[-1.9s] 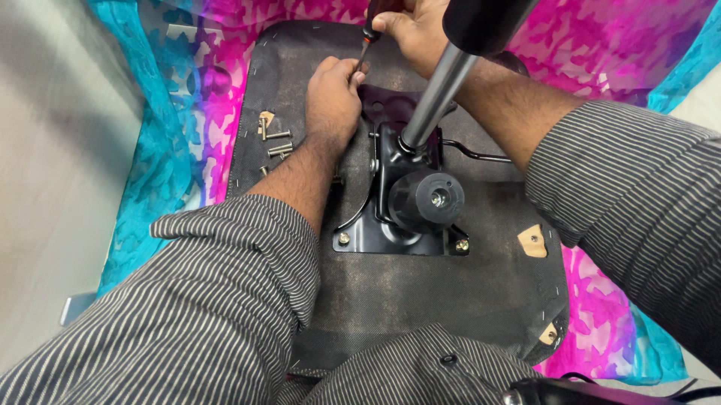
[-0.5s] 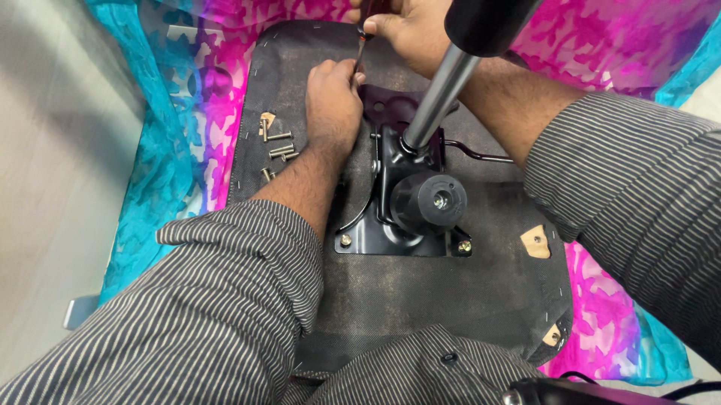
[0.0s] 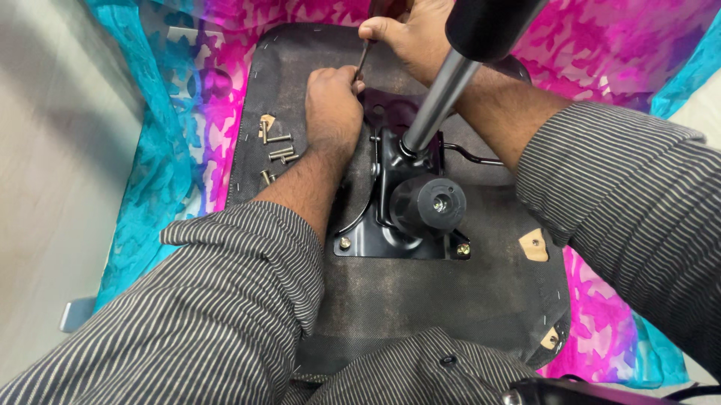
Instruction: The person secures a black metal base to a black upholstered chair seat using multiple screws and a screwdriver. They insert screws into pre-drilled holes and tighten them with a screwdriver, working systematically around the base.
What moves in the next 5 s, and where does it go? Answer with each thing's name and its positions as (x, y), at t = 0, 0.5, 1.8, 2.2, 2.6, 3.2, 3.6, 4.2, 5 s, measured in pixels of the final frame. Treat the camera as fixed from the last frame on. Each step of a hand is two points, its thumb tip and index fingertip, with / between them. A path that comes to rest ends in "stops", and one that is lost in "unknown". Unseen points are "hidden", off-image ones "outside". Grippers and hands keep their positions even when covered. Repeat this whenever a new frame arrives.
right hand: (365, 29)/(376, 17) (365, 23)/(362, 2) (364, 27)/(360, 9) (359, 25)/(365, 14) (365, 30)/(355, 9) (351, 28)/(362, 18) (363, 22)/(357, 10) (360, 31)/(363, 21) (357, 28)/(363, 19)

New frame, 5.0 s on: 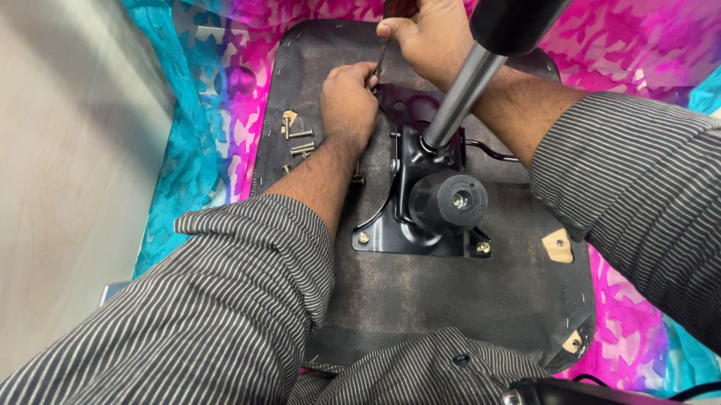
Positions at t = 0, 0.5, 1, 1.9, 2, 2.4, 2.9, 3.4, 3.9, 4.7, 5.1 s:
red and black screwdriver: (390, 17) (385, 17) (390, 17) (555, 1) outside (556, 9) (560, 7) outside (559, 9) (558, 8) (552, 16)
left hand: (369, 75)/(376, 69) (369, 79)/(376, 71) (372, 81)/(379, 71) (474, 97)/(481, 79) (473, 94)/(478, 78) (479, 98)/(482, 79) (487, 97)/(491, 76) (491, 97)/(492, 77) (491, 96)/(490, 78) (480, 95)/(485, 77) (477, 73)/(480, 66)
right hand: (377, 22)/(383, 13) (379, 21)/(369, 7) (377, 26)/(386, 12) (533, 16)/outside (541, 19)/outside (528, 30)/outside (550, 14)/outside outside (556, 11)/outside (548, 9)/outside (552, 24)/outside

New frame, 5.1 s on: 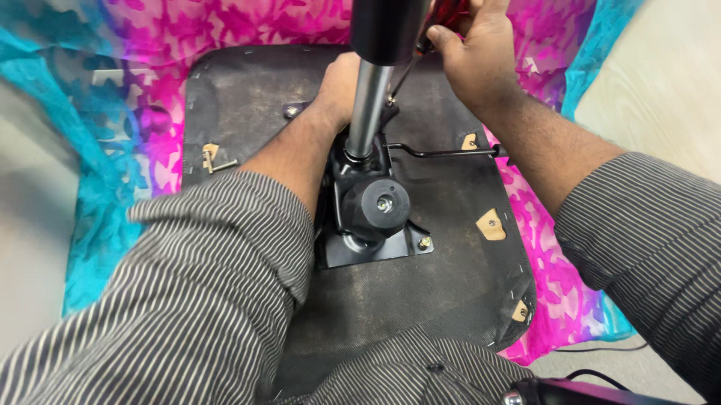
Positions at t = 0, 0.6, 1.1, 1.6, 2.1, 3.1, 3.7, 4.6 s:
red and black screwdriver: (434, 23) (420, 28) (408, 25) (412, 25) (411, 25) (429, 30) (424, 31) (430, 26)
left hand: (383, 82)/(385, 74) (387, 151)/(364, 138) (376, 135)/(354, 119) (376, 134)/(355, 124) (378, 135)/(358, 122) (400, 165)/(364, 169) (443, 190)/(403, 204) (379, 130)/(371, 104)
right hand: (436, 30)/outside (428, 24)/outside (411, 26)/outside (408, 24)/outside (411, 36)/outside (418, 44)/outside (420, 38)/outside (431, 36)/outside

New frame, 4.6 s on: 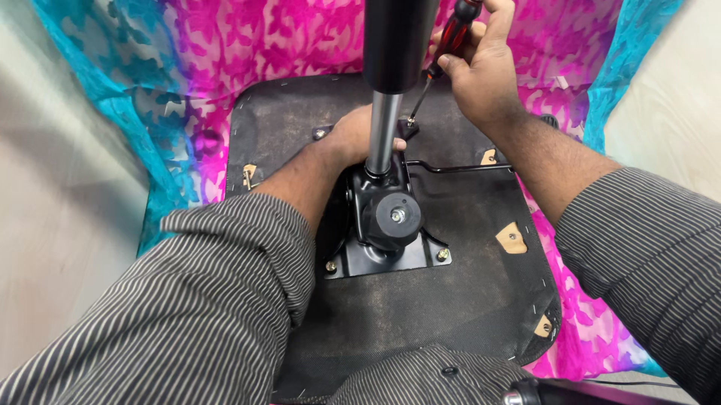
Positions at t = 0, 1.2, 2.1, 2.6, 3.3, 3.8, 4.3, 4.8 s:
red and black screwdriver: (446, 49) (454, 44) (456, 43) (454, 44) (461, 46) (455, 42) (454, 45) (456, 49)
left hand: (401, 144)/(394, 121) (408, 139)/(406, 117) stops
right hand: (448, 58)/(476, 5) (441, 54)/outside (444, 56)/outside (436, 54)/outside (449, 57)/outside (440, 53)/outside (440, 55)/outside (446, 57)/outside

